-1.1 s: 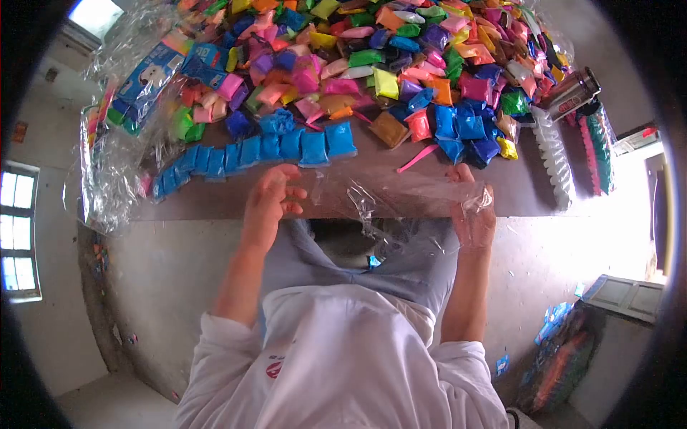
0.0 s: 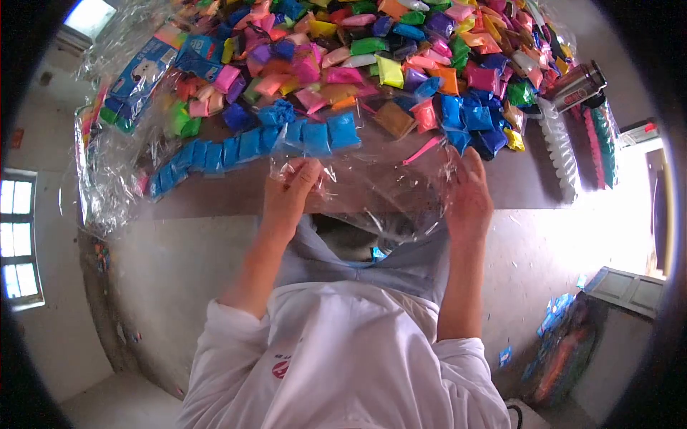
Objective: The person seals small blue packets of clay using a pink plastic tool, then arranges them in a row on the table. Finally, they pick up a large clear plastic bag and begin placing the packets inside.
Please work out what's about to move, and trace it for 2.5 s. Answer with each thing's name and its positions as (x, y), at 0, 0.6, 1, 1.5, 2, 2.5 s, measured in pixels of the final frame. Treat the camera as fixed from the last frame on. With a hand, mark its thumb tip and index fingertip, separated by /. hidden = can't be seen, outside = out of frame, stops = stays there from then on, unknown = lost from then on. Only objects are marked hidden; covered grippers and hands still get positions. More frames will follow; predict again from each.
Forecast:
large clear plastic bag: (378, 189) (378, 189) (388, 186) (392, 160) (381, 193) (365, 212)
left hand: (315, 163)/(322, 170) (311, 172)/(312, 172) (319, 171)/(317, 172) (325, 177)/(321, 168) (321, 175)/(318, 172) (284, 180)/(286, 184)
right hand: (474, 176)/(469, 151) (461, 183)/(462, 173) (476, 186)/(476, 172) (474, 184)/(470, 175) (476, 212)/(478, 205) (463, 187)/(463, 173)

